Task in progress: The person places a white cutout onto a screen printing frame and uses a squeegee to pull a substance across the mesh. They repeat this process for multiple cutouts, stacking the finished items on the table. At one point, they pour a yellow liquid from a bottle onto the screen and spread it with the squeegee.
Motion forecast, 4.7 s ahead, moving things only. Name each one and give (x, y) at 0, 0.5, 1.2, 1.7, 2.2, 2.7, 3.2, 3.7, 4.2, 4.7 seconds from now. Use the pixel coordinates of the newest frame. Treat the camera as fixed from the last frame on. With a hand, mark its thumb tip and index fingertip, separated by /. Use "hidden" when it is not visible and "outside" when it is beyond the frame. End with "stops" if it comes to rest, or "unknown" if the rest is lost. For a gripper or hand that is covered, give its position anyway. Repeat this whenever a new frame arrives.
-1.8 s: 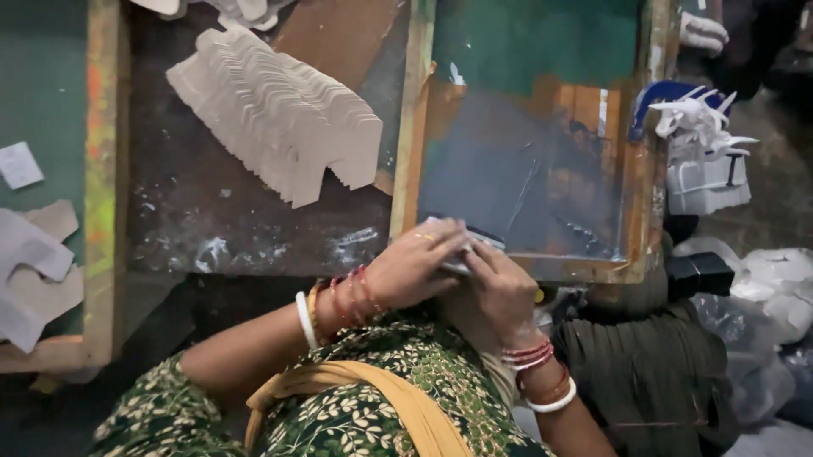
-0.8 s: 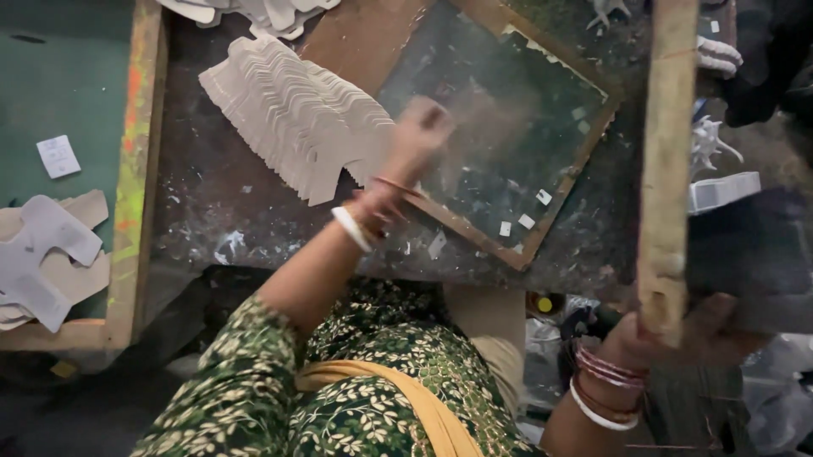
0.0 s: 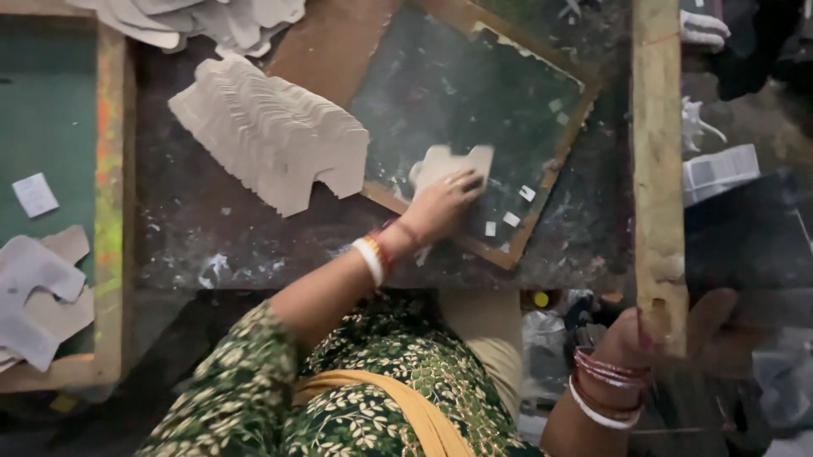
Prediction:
wooden screen printing frame: (658, 152) (653, 156) (517, 121) (517, 121) (517, 121) (517, 121) (517, 121) (538, 113) (647, 123) (641, 125)
small flat squeegee: (750, 248) (740, 243) (582, 154) (612, 204) (564, 201) (481, 137) (450, 223) (513, 248) (742, 257) (729, 255)
white cutout: (451, 171) (482, 178) hidden hidden hidden hidden hidden (425, 201) (483, 175) hidden
white cutout: (324, 155) (324, 155) (324, 155) (324, 155) (324, 155) (324, 155) (324, 155) (324, 155) (324, 155) (385, 153)
left hand: (462, 210)/(482, 193) (486, 229)/(502, 211) (412, 285)/(388, 255) (418, 281)/(392, 252) (413, 281)/(382, 256) (412, 283)/(383, 256) (406, 286)/(383, 258) (429, 302)/(433, 256) (457, 150)/(449, 150) (368, 124)/(360, 116)
right hand: (681, 285)/(741, 302) (724, 283)/(757, 272) (590, 173)/(596, 160) (604, 206)/(620, 204) (570, 215)/(575, 204) (487, 155)/(474, 139) (461, 233)/(444, 220) (513, 252)/(516, 233) (701, 295)/(719, 294) (672, 277)/(715, 286)

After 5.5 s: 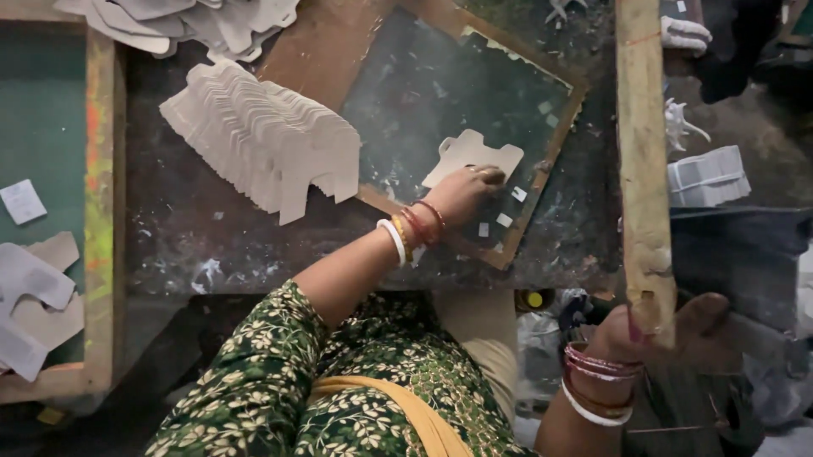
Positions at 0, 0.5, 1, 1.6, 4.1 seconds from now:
wooden screen printing frame: (643, 146) (621, 142) (510, 127) (510, 127) (680, 153)
small flat squeegee: (739, 260) (707, 257) (471, 169) (450, 243) (757, 297)
white cutout: (470, 159) (470, 190) hidden hidden (401, 106)
left hand: (483, 199)/(501, 190) (479, 247)/(490, 231) (407, 285)/(379, 262) (398, 294)/(376, 267) (420, 50)/(426, 39)
right hand: (681, 299)/(716, 302) (670, 288)/(711, 294) (483, 179)/(474, 165) (461, 264)/(439, 240) (722, 334)/(750, 335)

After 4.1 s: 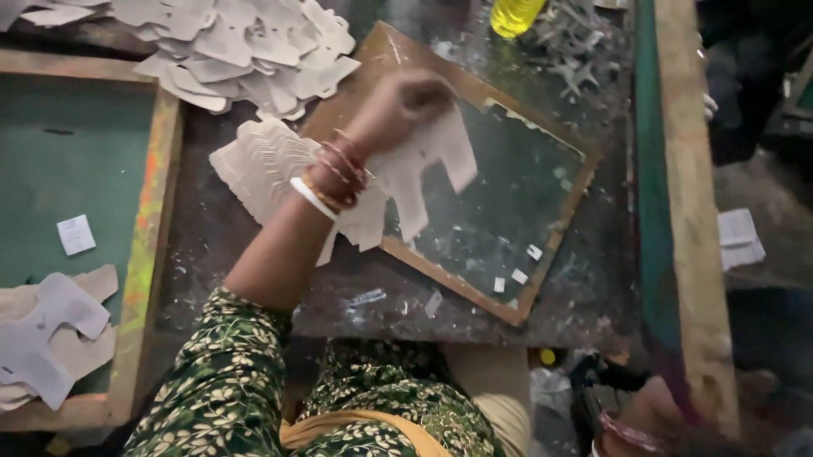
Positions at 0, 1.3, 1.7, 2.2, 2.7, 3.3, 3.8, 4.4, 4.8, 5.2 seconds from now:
wooden screen printing frame: (683, 203) (655, 229) (626, 207) (527, 182) (527, 182) (679, 215) (676, 217) (688, 209) (676, 223) (674, 222)
small flat squeegee: (769, 343) (755, 316) (714, 301) (559, 247) (538, 299) hidden hidden hidden (772, 316) (767, 317)
white cutout: hidden (350, 209) (350, 209) (350, 209) (350, 209) (350, 209) (350, 209) (347, 202) (468, 221) (481, 235)
left hand: (444, 108)/(450, 99) (497, 276)/(507, 262) (487, 311)/(496, 301) (422, 330)/(393, 303) (413, 334)/(394, 307) (449, 240)/(448, 233) (456, 220)/(452, 215) (374, 235)/(375, 226) (482, 256)/(498, 241) (492, 289)/(506, 266)
right hand: (738, 379)/(765, 380) (731, 354)/(750, 366) (699, 332)/(721, 323) (566, 259)/(562, 241) (558, 316)/(547, 297) (704, 336)/(716, 327) (703, 358)/(730, 346) (731, 365)/(731, 323) (723, 347)/(728, 342) (733, 349)/(747, 342)

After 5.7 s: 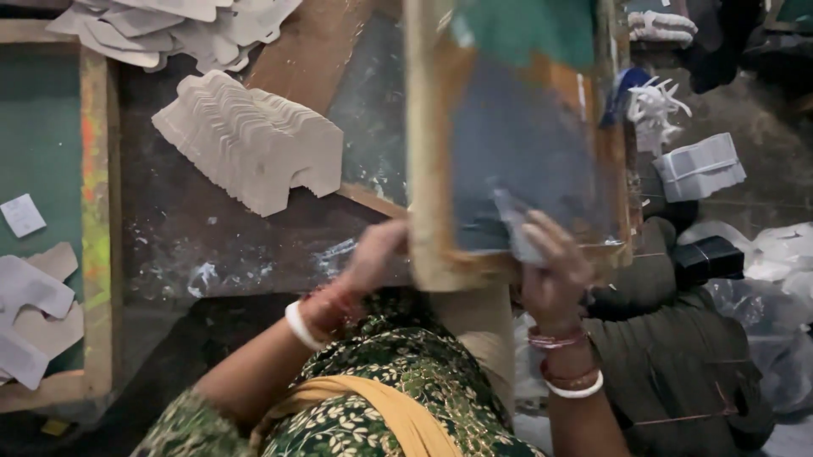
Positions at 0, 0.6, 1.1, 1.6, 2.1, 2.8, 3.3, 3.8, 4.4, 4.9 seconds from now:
wooden screen printing frame: (518, 114) (489, 114) (489, 114) (489, 114) (558, 88) (599, 64) (626, 109) (635, 124) (498, 102) (502, 132)
small flat squeegee: (518, 226) (446, 189) (450, 196) (444, 226) (625, 203) (680, 194) (706, 213) (736, 236) (484, 212) (442, 140)
white cutout: (302, 163) (302, 163) (302, 163) (302, 163) (302, 163) (273, 154) (392, 180) (450, 184) hidden hidden
left hand: (414, 241)/(424, 241) (398, 287)/(365, 260) (393, 288)/(364, 262) (396, 284)/(366, 259) (392, 173)/(391, 166) (316, 184)/(314, 170) (422, 207)/(433, 191) (461, 237)/(476, 216) (396, 247)/(407, 235) (390, 276)/(372, 249)
right hand: (547, 241)/(549, 223) (462, 193)/(454, 181) (457, 213)/(441, 195) (454, 249)/(448, 228) (619, 240)/(629, 234) (638, 227)/(699, 224) (655, 258)/(705, 253) (678, 272)/(732, 269) (510, 224)/(506, 210) (455, 145)/(452, 139)

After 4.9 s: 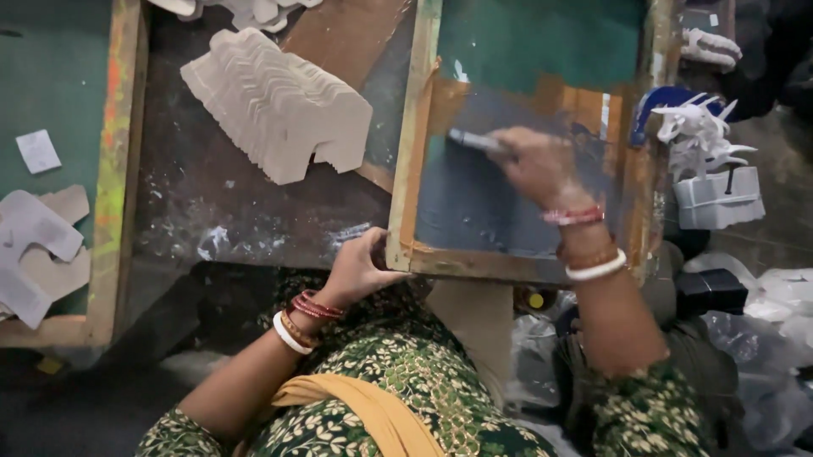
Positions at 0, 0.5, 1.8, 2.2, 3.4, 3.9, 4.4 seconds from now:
small flat squeegee: (480, 142) (528, 214) (616, 269) (625, 247) (642, 253) (643, 268) (660, 255)
plastic bottle of yellow liquid: hidden hidden hidden outside (557, 104) (587, 12) outside
right hand: (493, 149)/(490, 142) (552, 224)/(519, 230) (613, 278)/(620, 278) (617, 261)/(623, 265) (636, 266)/(641, 263) (638, 281)/(651, 281) (661, 268)/(672, 265)

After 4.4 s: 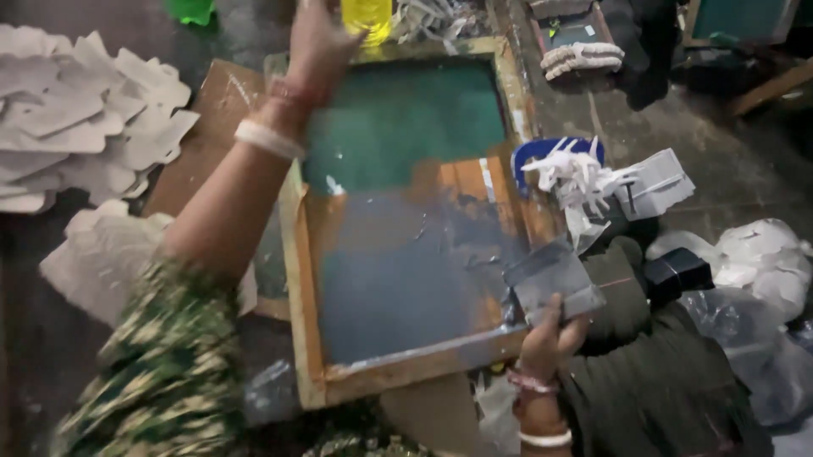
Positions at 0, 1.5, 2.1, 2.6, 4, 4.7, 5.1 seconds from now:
wooden screen printing frame: (413, 209) (413, 209) (413, 209) (413, 209) (413, 209) (413, 209) (390, 193)
small flat squeegee: (554, 283) (464, 228) (437, 213) (421, 303) (464, 295) (451, 289) (501, 224)
left hand: (363, 57)/(339, 19) (314, 407)/(283, 379) (313, 413)/(284, 380) (314, 404)/(283, 370) (321, 407)/(297, 360) (321, 407)/(295, 366) (316, 427)/(303, 356)
right hand: (557, 297)/(569, 289) (471, 229)/(486, 218) (457, 222)/(452, 213) (444, 304)/(427, 298) (481, 299)/(470, 283) (478, 284)/(462, 279) (515, 241)/(517, 219)

